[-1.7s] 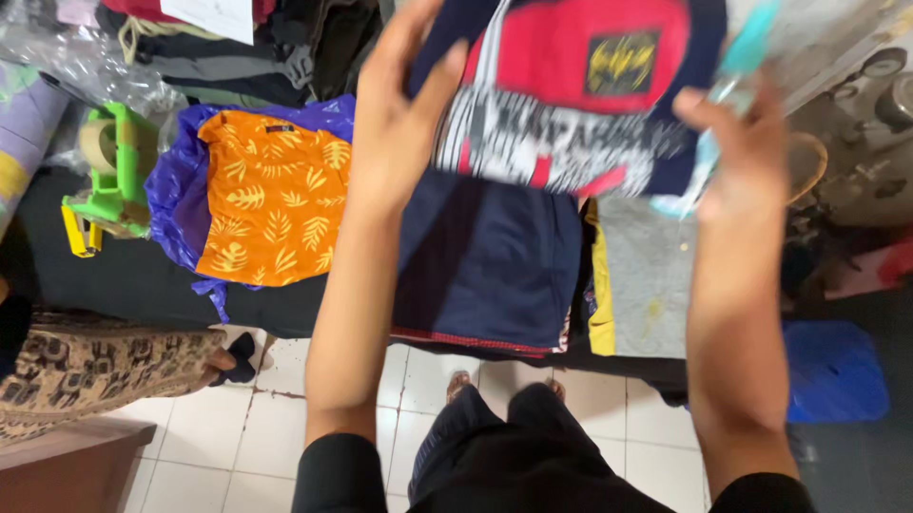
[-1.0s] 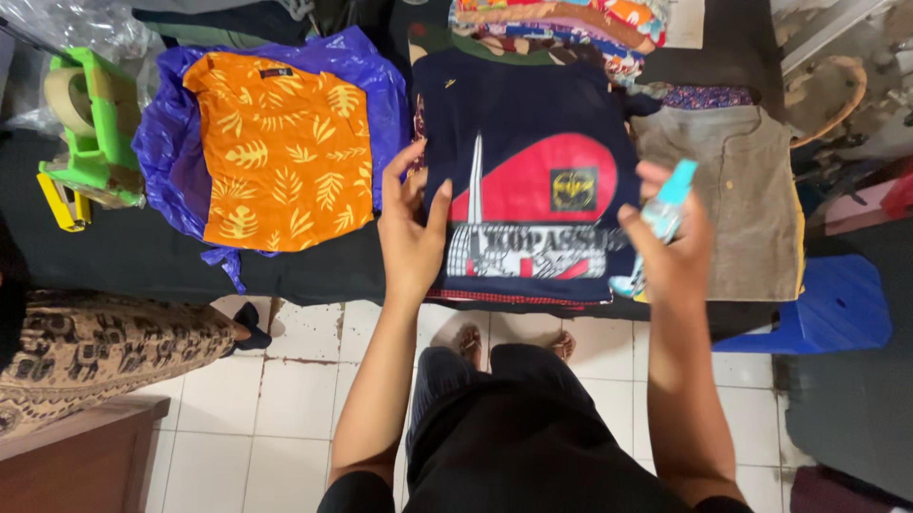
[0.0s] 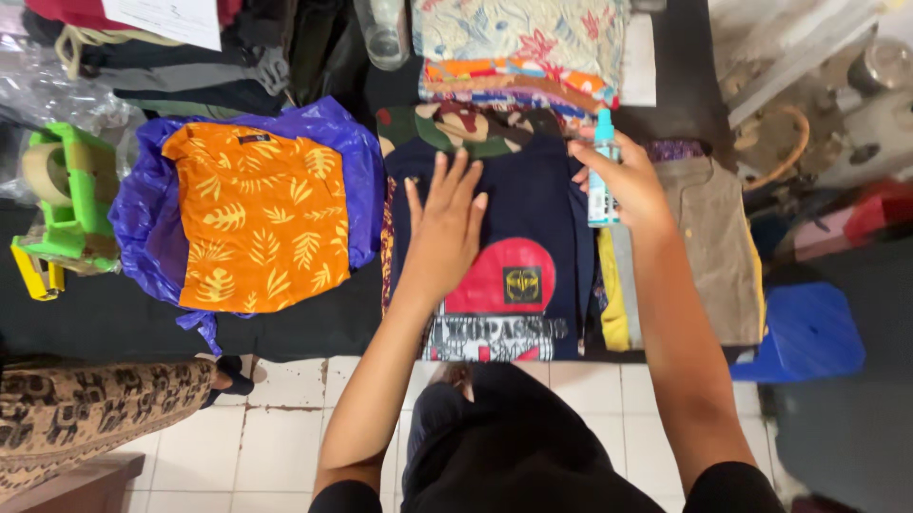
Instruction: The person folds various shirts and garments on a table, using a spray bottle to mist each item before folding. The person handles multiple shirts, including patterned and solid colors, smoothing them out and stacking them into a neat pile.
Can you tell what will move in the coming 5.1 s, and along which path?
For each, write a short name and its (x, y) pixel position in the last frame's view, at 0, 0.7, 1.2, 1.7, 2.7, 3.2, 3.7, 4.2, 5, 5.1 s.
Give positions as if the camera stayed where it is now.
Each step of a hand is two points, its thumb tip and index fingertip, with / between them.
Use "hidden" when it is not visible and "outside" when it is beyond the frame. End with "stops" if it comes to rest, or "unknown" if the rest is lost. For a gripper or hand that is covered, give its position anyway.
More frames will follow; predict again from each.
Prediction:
small turquoise spray bottle: (603, 171) (593, 150) (599, 239) (602, 270) (606, 306) (601, 314) (605, 333) (673, 295) (667, 202) (677, 195)
left hand: (479, 203)/(467, 166) (462, 174)/(439, 130) (520, 213)/(512, 164) (539, 233)/(534, 179) (563, 296)/(567, 244) (489, 217)/(470, 172) (560, 296)/(545, 238) (599, 329)/(595, 287) (651, 315)/(616, 271) (651, 314)/(616, 271)
right hand: (575, 155)/(578, 136) (562, 149)/(580, 117) (564, 228)/(576, 204) (573, 259)/(588, 243) (581, 285)/(598, 267) (583, 297)/(604, 270) (620, 300)/(605, 260) (649, 297)/(670, 260) (660, 210)/(648, 181) (672, 204)/(662, 177)

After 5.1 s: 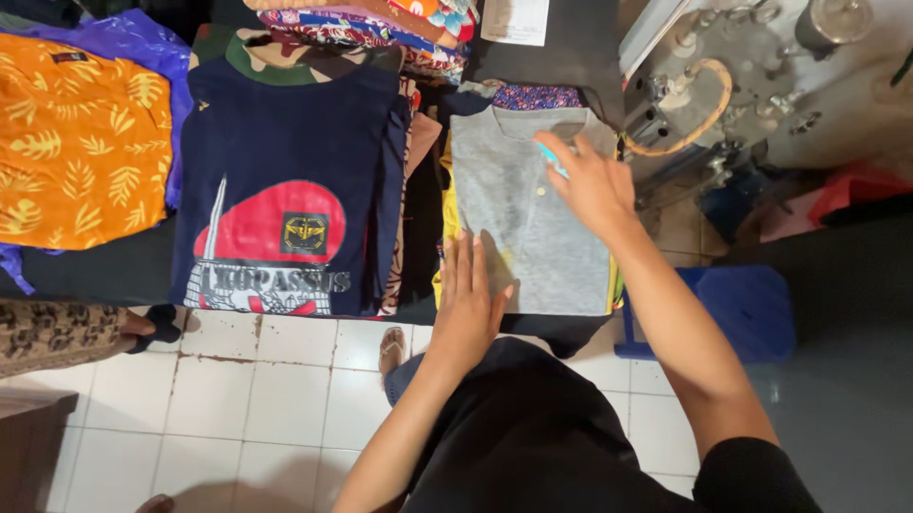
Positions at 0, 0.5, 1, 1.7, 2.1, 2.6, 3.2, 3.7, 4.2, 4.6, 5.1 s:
small turquoise spray bottle: (553, 158) (594, 219) (530, 266) (607, 265) (621, 258) (635, 304) (617, 308) (705, 286) (652, 159) (413, 303) (413, 313)
grey buttoned shirt: (532, 212) (532, 212) (532, 212) (532, 212) (532, 212) (532, 212) (533, 206) (550, 231) (465, 36) (278, 159) (282, 158)
left hand: (509, 288)/(473, 239) (474, 277)/(459, 234) (458, 281)/(453, 249) (473, 295)/(460, 274) (478, 295)/(457, 286) (482, 284)/(463, 272) (478, 280)/(469, 266) (465, 265)/(467, 240) outside (190, 251)/(199, 227) (205, 265)/(182, 221)
right hand: (549, 169)/(537, 137) (585, 226)/(577, 194) (529, 272)/(513, 243) (599, 268)/(594, 240) (606, 257)/(607, 229) (596, 297)/(621, 267) (590, 298)/(597, 297) (677, 271)/(689, 247) (639, 107)/(674, 85) (393, 277)/(410, 264) (382, 288)/(403, 286)

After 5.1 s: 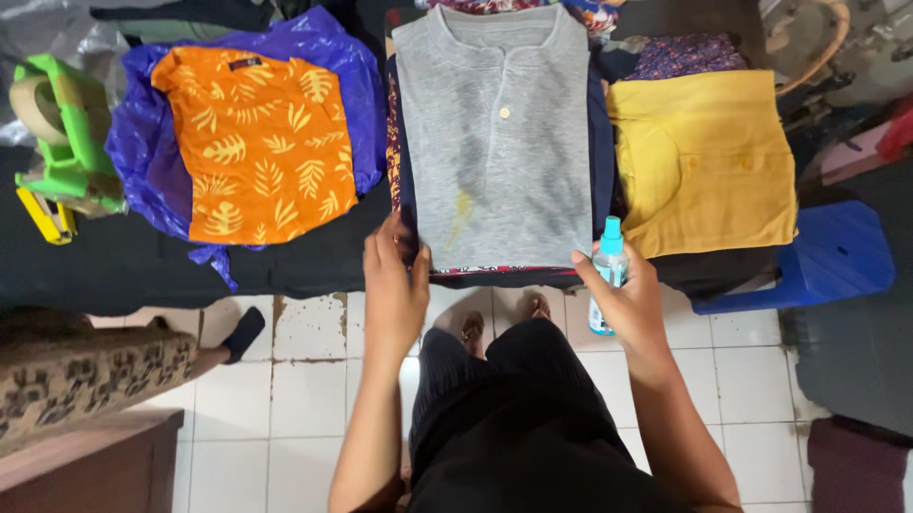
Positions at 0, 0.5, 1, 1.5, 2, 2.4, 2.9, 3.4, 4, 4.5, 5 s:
small turquoise spray bottle: (608, 275) (624, 268) (693, 264) (697, 242) (682, 191) (687, 126) (792, 138) (761, 191) (789, 226) (763, 219) (779, 116)
yellow buttoned shirt: (699, 162) (699, 162) (699, 162) (699, 162) (699, 162) (699, 162) (699, 162) (699, 162) (699, 162) (699, 162) (678, 162)
left hand: (424, 249)/(397, 210) (582, 243)/(578, 193) (646, 262)/(642, 214) (662, 251)/(647, 207) (659, 252)/(640, 208) (661, 251)/(636, 210) (674, 245)/(654, 204) (683, 245)/(666, 199) (685, 248)/(668, 201) (694, 243)/(679, 198) (780, 233)/(777, 190)
right hand: (575, 255)/(589, 252) (613, 246)/(623, 217) (709, 230)/(686, 191) (683, 242)/(688, 206) (677, 199)/(669, 165) (679, 137)/(672, 103) (774, 144)/(784, 108) (741, 191)/(750, 158) (772, 227)/(776, 197) (741, 222)/(755, 185) (748, 111)/(752, 100)

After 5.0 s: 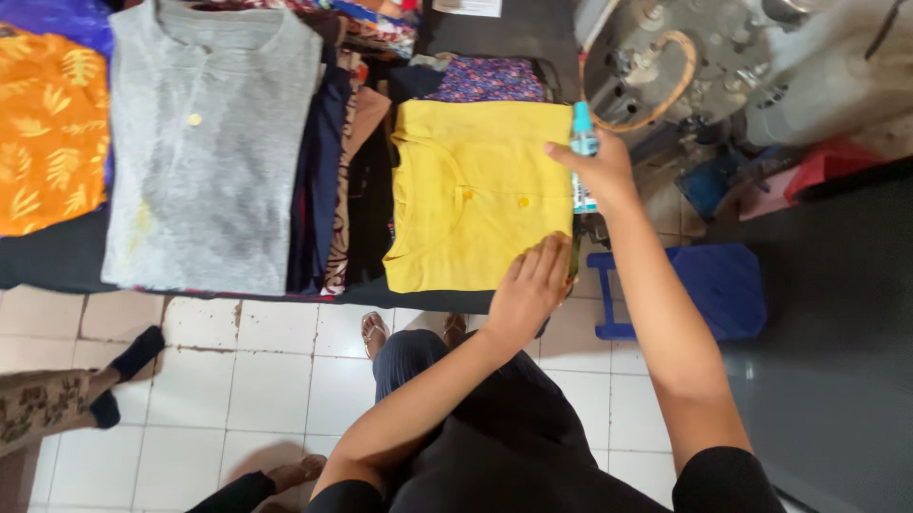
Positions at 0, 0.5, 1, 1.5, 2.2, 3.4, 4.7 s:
small turquoise spray bottle: (583, 157) (592, 160) (565, 99) (333, 299) (360, 318) (308, 186) (523, 246)
yellow buttoned shirt: (482, 195) (480, 191) (384, 89) (217, 151) (238, 188) (234, 172) (220, 159)
left hand: (567, 280)/(561, 235) (488, 302)/(488, 281) (172, 57)/outside (80, 244)/(84, 227) (115, 285)/(127, 244) (219, 203)/(182, 135) (440, 262)/(428, 218)
right hand: (551, 149)/(561, 137) (566, 142)/(576, 131) (533, 45)/(563, 24) (320, 265)/(334, 256) (334, 286)/(365, 273) (273, 175)/(296, 135) (504, 234)/(525, 183)

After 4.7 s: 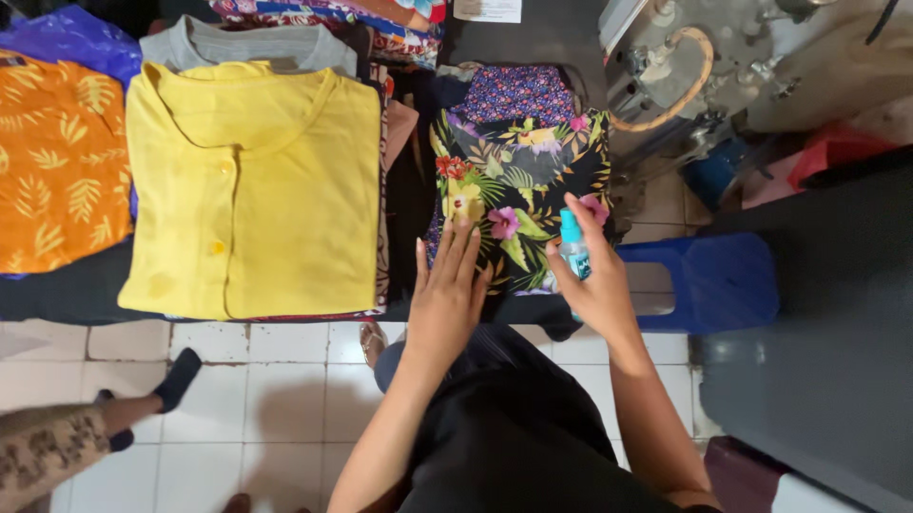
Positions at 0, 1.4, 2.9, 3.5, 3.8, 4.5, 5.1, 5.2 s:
small turquoise spray bottle: (575, 256) (607, 254) hidden (638, 295) (634, 291) (673, 268) (615, 159) (513, 197)
black tropical floral shirt: (521, 200) (521, 200) (521, 200) (532, 189) (532, 193) (552, 226) (406, 4) (305, 45)
left hand: (485, 273)/(471, 230) (495, 272)/(484, 234) (476, 285)/(472, 258) (474, 275)/(456, 273) (476, 275)/(464, 273) (456, 246)/(460, 226) outside (18, 118)/(16, 67)
right hand: (553, 244)/(577, 194) (603, 260)/(591, 228) (538, 266)/(526, 235) (615, 273)/(622, 272) (621, 265)/(613, 265) (656, 246)/(663, 229) (611, 107)/(621, 93) (501, 167)/(522, 144)

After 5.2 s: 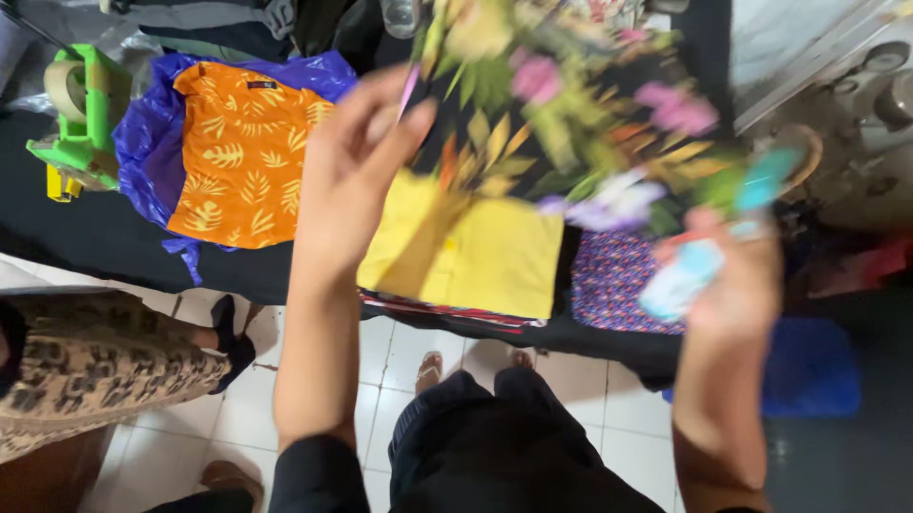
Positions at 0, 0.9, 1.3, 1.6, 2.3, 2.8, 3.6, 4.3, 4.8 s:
small turquoise spray bottle: (710, 242) (606, 289) (604, 293) (674, 296) (682, 177) (676, 266) (721, 210) (798, 275) (789, 276)
black tropical floral shirt: (571, 107) (477, 197) stops
purple patterned shorts: (622, 282) (622, 282) (622, 282) (622, 282) (622, 282) (622, 282) (622, 282) (622, 282) (797, 221)
left hand: (415, 137)/(414, 103) (394, 230)/(373, 183) (488, 261)/(480, 202) (608, 344)/(619, 294) (637, 318)/(610, 277) (622, 315)/(602, 279) (670, 335)/(657, 296) (738, 322)/(743, 272) (689, 265)/(686, 246)
right hand: (706, 217)/(725, 200) (578, 262)/(599, 251) (590, 266)/(603, 248) (658, 277)/(705, 247) (678, 191)/(678, 160) (676, 277)/(666, 250) (718, 229)/(723, 196) (807, 245)/(789, 249) (801, 232)/(770, 265)

